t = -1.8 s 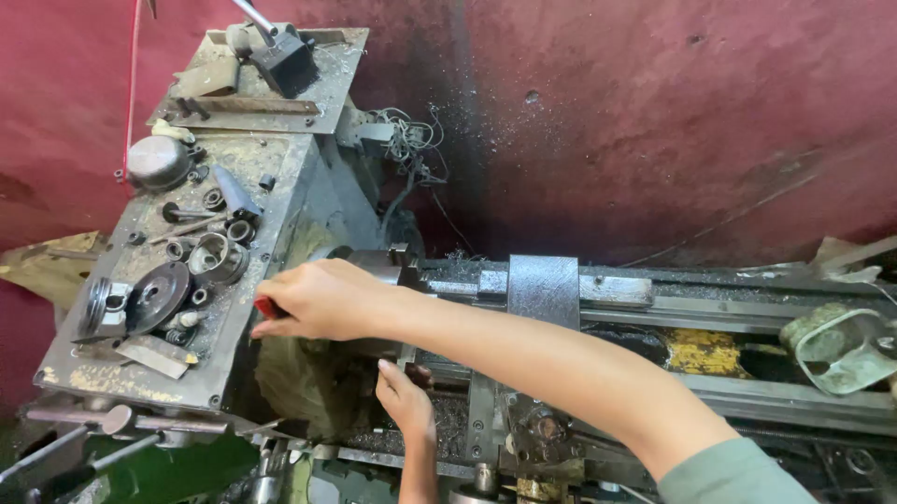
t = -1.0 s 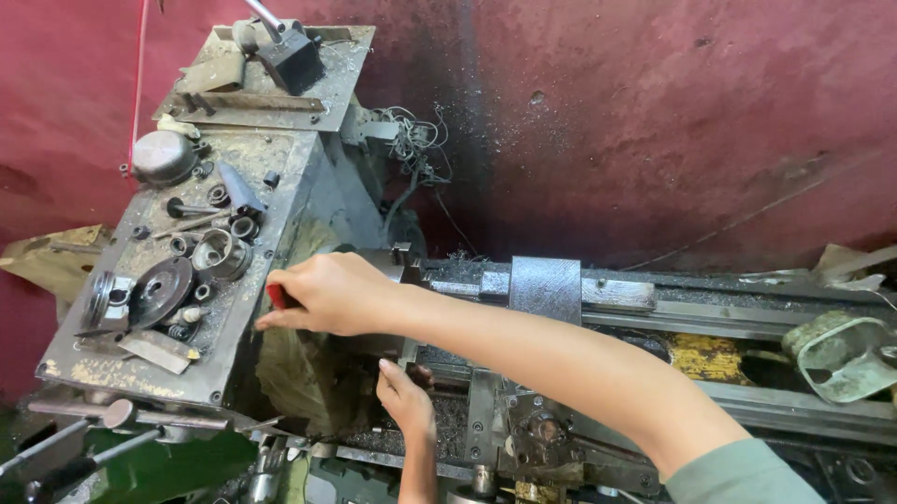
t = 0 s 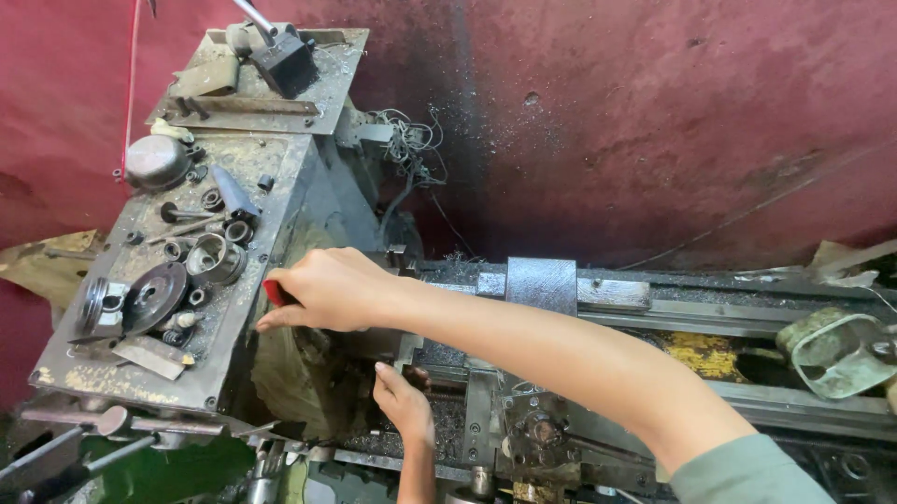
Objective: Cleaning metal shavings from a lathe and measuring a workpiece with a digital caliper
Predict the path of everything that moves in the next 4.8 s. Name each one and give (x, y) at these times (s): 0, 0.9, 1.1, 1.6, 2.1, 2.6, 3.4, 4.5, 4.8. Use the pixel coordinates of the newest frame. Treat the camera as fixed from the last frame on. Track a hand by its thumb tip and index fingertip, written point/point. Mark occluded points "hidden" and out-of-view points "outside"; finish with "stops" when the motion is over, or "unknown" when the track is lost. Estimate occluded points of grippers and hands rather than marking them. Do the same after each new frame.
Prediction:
red-handled chuck key: (275, 291) (366, 209) (349, 262) (366, 240) (377, 253) (355, 286) (318, 265) (314, 225) (314, 253)
right hand: (257, 329)/(297, 302) (354, 218)/(368, 216) (343, 266)/(356, 261) (352, 253)/(364, 246) (361, 266)/(370, 261) (347, 287)/(359, 280) (332, 269)/(325, 266) (311, 240)/(317, 228) (320, 257)/(318, 249)

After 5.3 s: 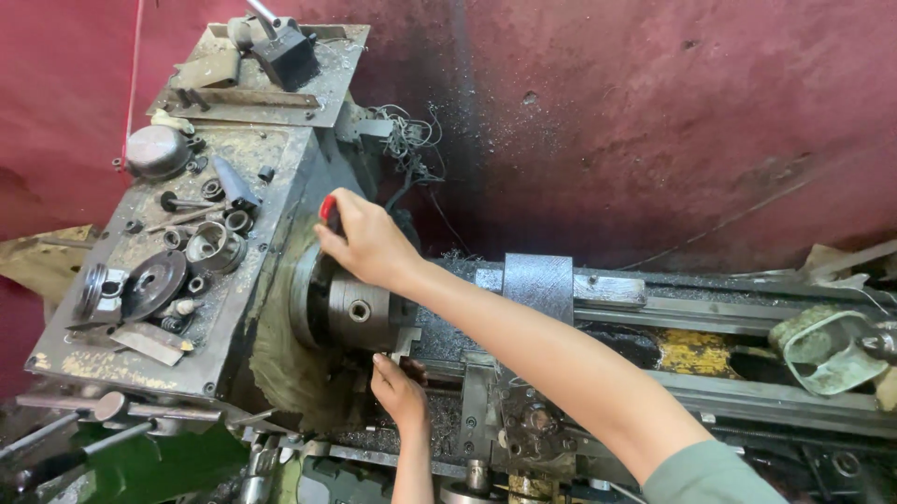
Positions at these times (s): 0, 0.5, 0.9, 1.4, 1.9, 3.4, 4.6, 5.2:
red-handled chuck key: (331, 214) (289, 259) (324, 207) (323, 236) (404, 261) (407, 220) (387, 254) (398, 275)
small metal workpiece: (413, 370) (412, 370) (415, 369) (414, 374) (415, 377) (414, 374) (416, 368) (369, 354)
left hand: (376, 358)/(409, 366) (377, 357)/(410, 367) (376, 358)/(411, 365) (379, 355)/(410, 365) (378, 352)/(402, 371) (378, 353)/(408, 366) (384, 357)/(412, 357) (376, 341)/(362, 336)
right hand: (318, 229)/(330, 223) (287, 280)/(296, 270) (314, 223)/(330, 215) (314, 253)/(323, 244) (391, 270)/(398, 258) (413, 229)/(415, 226) (375, 275)/(396, 260) (389, 286)/(399, 277)

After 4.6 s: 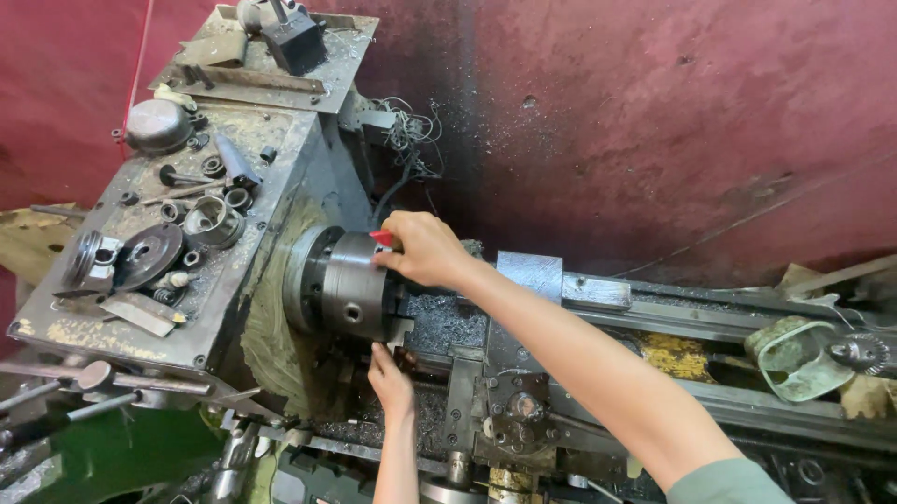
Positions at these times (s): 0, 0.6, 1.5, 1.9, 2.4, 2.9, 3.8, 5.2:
red-handled chuck key: (384, 241) (394, 261) (371, 195) (327, 220) (305, 285) (322, 224) (338, 255) (285, 278)
small metal workpiece: (404, 358) (361, 338) (375, 311) (370, 341) (366, 339) (368, 344) (359, 346) (674, 428)
left hand: (373, 346)/(400, 348) (368, 326)/(355, 320) (373, 296)/(373, 309) (373, 331)/(373, 331) (377, 329)/(360, 332) (374, 329)/(365, 330) (367, 335)/(353, 330) (300, 263)/(293, 270)
right hand: (371, 260)/(393, 248) (385, 271)/(395, 263) (348, 200)/(353, 201) (307, 232)/(318, 231) (297, 291)/(308, 279) (312, 234)/(320, 227) (323, 271)/(329, 251) (686, 428)/(675, 415)

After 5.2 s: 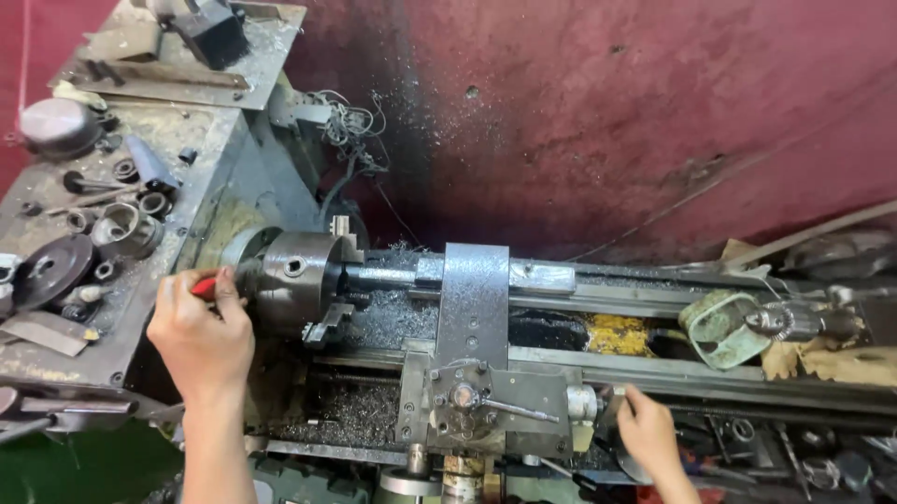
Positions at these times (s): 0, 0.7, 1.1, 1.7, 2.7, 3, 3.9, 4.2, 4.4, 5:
red-handled chuck key: (207, 287) (216, 267) (208, 247) (209, 299) (213, 291) (206, 249) (220, 242) (219, 257) (202, 309) (191, 272)
left hand: (223, 270)/(217, 278) (232, 255)/(222, 265) (220, 230)/(218, 238) (225, 285)/(217, 300) (227, 279)/(222, 299) (220, 235)/(220, 245) (238, 231)/(234, 241) (236, 242)/(234, 252) (219, 299)/(223, 322) (207, 255)/(216, 259)

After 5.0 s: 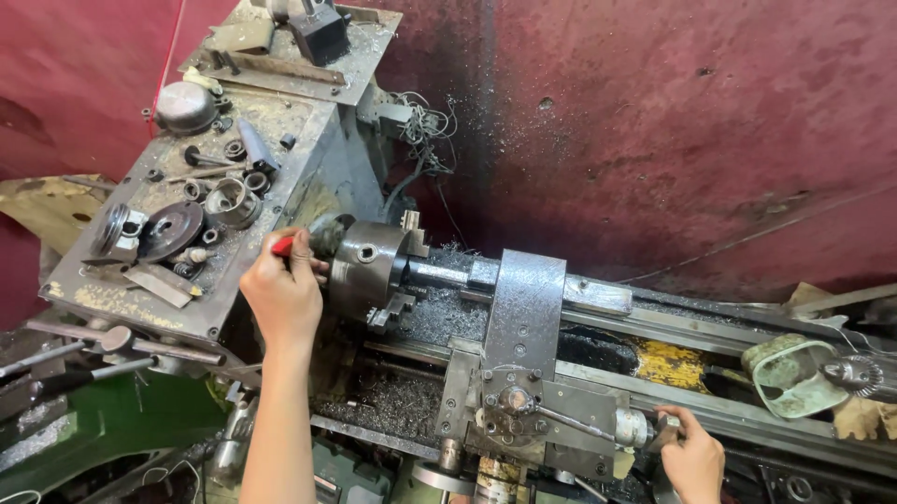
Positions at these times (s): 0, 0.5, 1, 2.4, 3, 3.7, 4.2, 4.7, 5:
red-handled chuck key: (286, 248) (290, 261) (276, 251) (303, 218) (290, 224) (292, 255) (275, 256) (286, 261) (309, 258)
left hand: (302, 234)/(306, 238) (307, 253)/(307, 268) (290, 236)/(298, 247) (317, 211)/(309, 232) (306, 216)/(302, 234) (308, 246)/(301, 271) (290, 244)/(294, 253) (301, 247)/(302, 261) (325, 252)/(313, 274)

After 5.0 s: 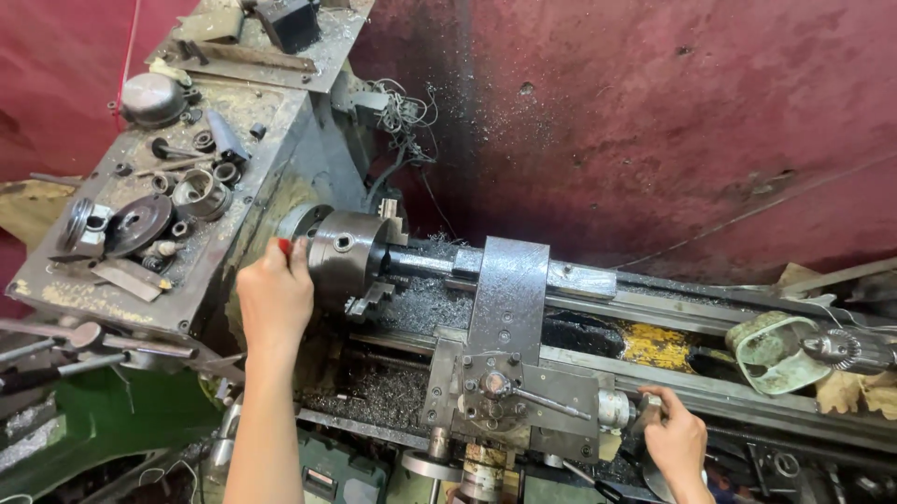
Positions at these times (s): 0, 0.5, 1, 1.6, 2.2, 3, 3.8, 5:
red-handled chuck key: (285, 248) (278, 259) (266, 260) (277, 239) (252, 246) (304, 206) (318, 212) (293, 242)
left hand: (300, 242)/(290, 265) (292, 252)/(283, 280) (280, 252)/(279, 266) (290, 225)/(291, 237) (267, 230)/(269, 247) (323, 202)/(315, 201) (331, 214)/(315, 225) (308, 243)/(292, 261)

